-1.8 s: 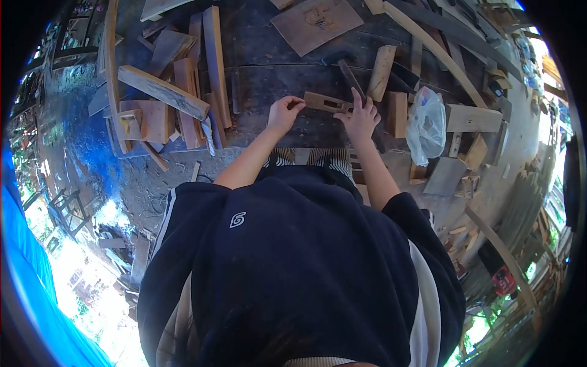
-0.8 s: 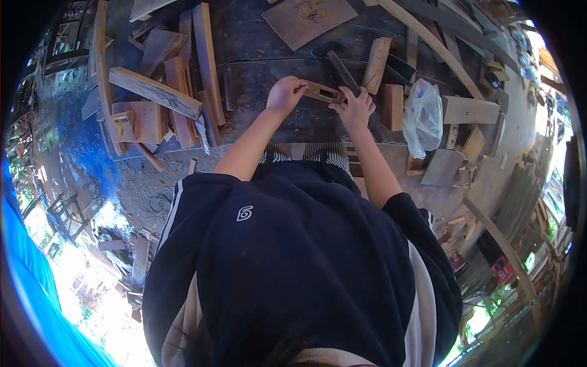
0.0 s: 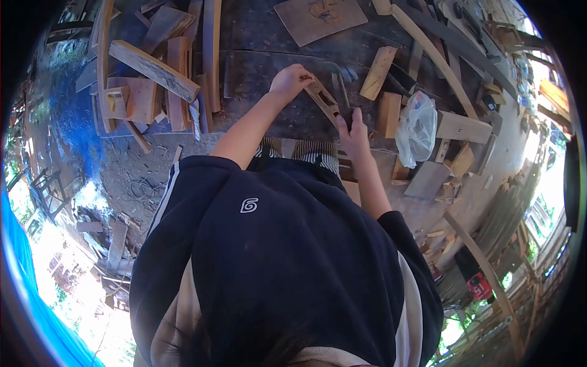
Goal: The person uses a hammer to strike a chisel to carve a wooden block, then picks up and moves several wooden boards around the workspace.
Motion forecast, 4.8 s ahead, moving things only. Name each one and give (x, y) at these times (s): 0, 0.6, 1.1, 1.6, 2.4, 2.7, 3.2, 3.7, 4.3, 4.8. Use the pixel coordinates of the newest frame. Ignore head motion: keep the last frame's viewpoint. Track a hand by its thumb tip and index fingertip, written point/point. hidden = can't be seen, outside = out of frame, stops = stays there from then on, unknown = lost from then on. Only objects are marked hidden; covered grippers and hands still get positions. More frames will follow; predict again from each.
claw hammer with dark handle: (343, 94) (327, 107) (327, 108) (352, 121) (371, 121) (377, 125) (377, 129) (374, 128) (368, 129) (361, 126)
left hand: (312, 81)/(309, 77) (309, 84)/(308, 80) (311, 85)/(311, 81) (293, 94)/(299, 77) (315, 11)/(314, 8) (313, 17)/(311, 15) (309, 92)/(306, 86) (300, 94)/(300, 91) (302, 100)/(299, 94) (300, 88)/(297, 82)
right hand: (339, 117)/(348, 112) (333, 128)/(341, 122) (333, 129)/(342, 124) (350, 139)/(357, 136) (354, 144)/(361, 141) (357, 143)/(363, 141) (350, 146)/(357, 144) (361, 143)/(367, 135) (361, 143)/(369, 137) (357, 139)/(365, 137)

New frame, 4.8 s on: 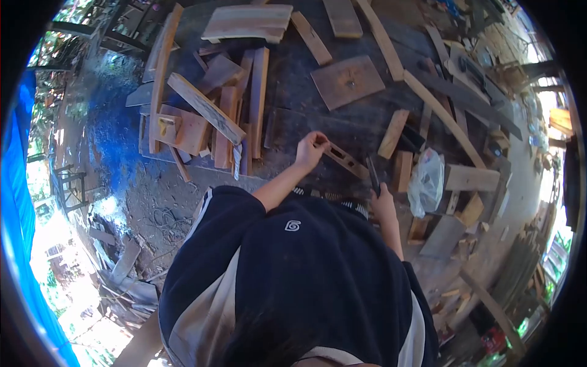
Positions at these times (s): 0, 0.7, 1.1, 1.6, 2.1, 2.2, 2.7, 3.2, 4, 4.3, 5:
claw hammer with dark handle: (373, 175) (377, 174) (373, 177) (369, 178) (366, 178) (365, 178) (358, 175) (336, 166) stops
right hand: (372, 191)/(379, 189) (374, 192)/(379, 192) (370, 195)/(374, 195) (365, 194)/(371, 195) (362, 194)/(368, 195) (362, 193)/(368, 194) (356, 191)/(363, 191) (340, 186)/(348, 183) stops

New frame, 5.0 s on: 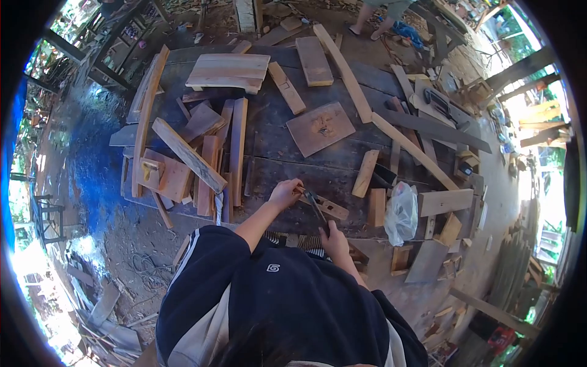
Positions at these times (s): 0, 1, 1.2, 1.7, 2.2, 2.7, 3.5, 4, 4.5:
claw hammer with dark handle: (318, 211) (316, 211) (318, 210) (344, 221) (350, 215) (346, 209) (342, 211) (340, 212) (333, 209)
left hand: (301, 195)/(301, 187) (300, 196)/(300, 187) (300, 195)/(301, 187) (310, 144)/(309, 140) (316, 123)/(314, 120) (305, 194)/(303, 186) (305, 198)/(302, 193) (309, 197)/(306, 190) (308, 199)/(306, 196)
right hand: (321, 229)/(329, 226) (321, 228)/(328, 224) (321, 229)/(329, 224) (343, 234)/(348, 232) (348, 229)/(353, 226) (347, 222)/(353, 220) (344, 226)/(350, 223) (342, 226)/(349, 224) (338, 224)/(345, 222)

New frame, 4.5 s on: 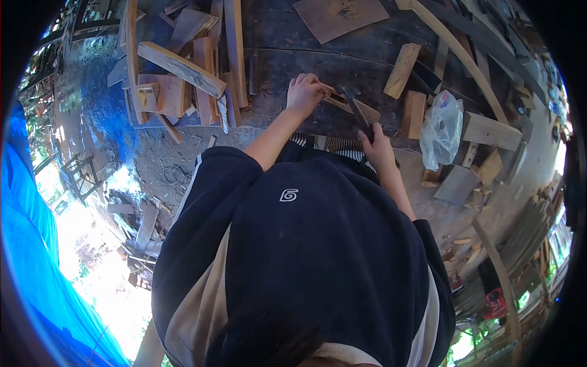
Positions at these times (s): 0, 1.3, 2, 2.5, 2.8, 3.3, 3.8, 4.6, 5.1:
claw hammer with dark handle: (357, 112) (344, 116) (352, 114) (351, 116) (351, 116) (382, 134) (388, 138) (382, 126) (384, 136)
left hand: (325, 97)/(323, 93) (322, 93)/(323, 89) (323, 97)/(323, 91) (326, 99)/(325, 92) (325, 99)/(325, 93) (322, 55)/(320, 51) (350, 17)/(349, 14) (354, 106)/(356, 102) (354, 106)/(355, 103)
right hand: (361, 132)/(371, 129) (349, 137)/(356, 129) (356, 135)/(363, 127) (356, 137)/(364, 129) (357, 139)/(364, 131) (379, 152)/(386, 145) (386, 155)/(394, 148) (381, 147)/(389, 140) (381, 154)/(388, 149)

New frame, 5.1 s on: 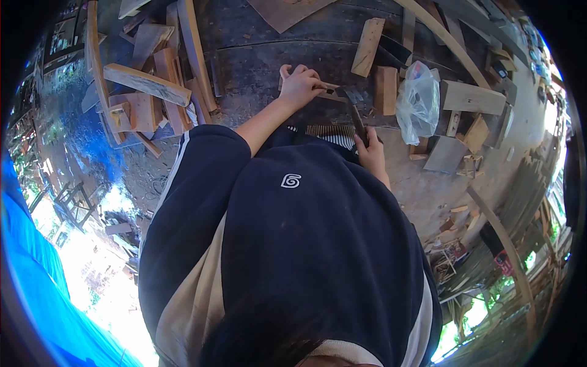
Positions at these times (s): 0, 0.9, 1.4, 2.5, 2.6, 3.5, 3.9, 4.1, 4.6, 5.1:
claw hammer with dark handle: (357, 117) (355, 113) (351, 110) (349, 109) (349, 109) (350, 108) (340, 110) (335, 107) stops
left hand: (321, 91)/(321, 88) (308, 84)/(308, 82) (306, 83)/(306, 81) (305, 85)/(305, 81) stops
right hand: (356, 136)/(363, 130) (355, 134)/(361, 127) (351, 131)/(358, 126) (349, 128)/(357, 123) (349, 128)/(357, 123) (349, 126)/(356, 120) (345, 130)/(353, 119) (341, 128)/(348, 118) (340, 128)/(346, 121) (338, 131)/(344, 121)

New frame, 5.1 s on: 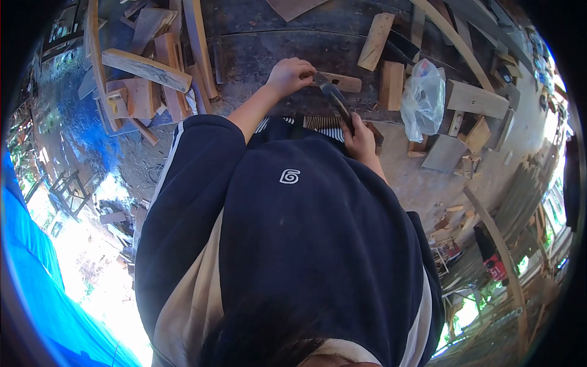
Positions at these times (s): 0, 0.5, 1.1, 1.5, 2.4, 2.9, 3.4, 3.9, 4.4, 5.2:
claw hammer with dark handle: (338, 103) (359, 107) (349, 114) (346, 109) (360, 98) stops
slotted wooden block: (323, 80) (323, 83) (323, 83) (321, 78) (318, 68) stops
left hand: (311, 78)/(313, 72) (305, 84)/(308, 75) (309, 67)/(309, 64) (302, 96)/(300, 89) (312, 79)/(305, 74) (316, 77)/(306, 72) (318, 76)/(312, 70) (323, 75)/(317, 68) (314, 90)/(310, 86) (333, 70)/(327, 65)
right hand: (343, 123)/(349, 114) (357, 128)/(362, 122) (351, 133)/(357, 128) (346, 128)/(352, 122) (357, 119)/(360, 116) stops

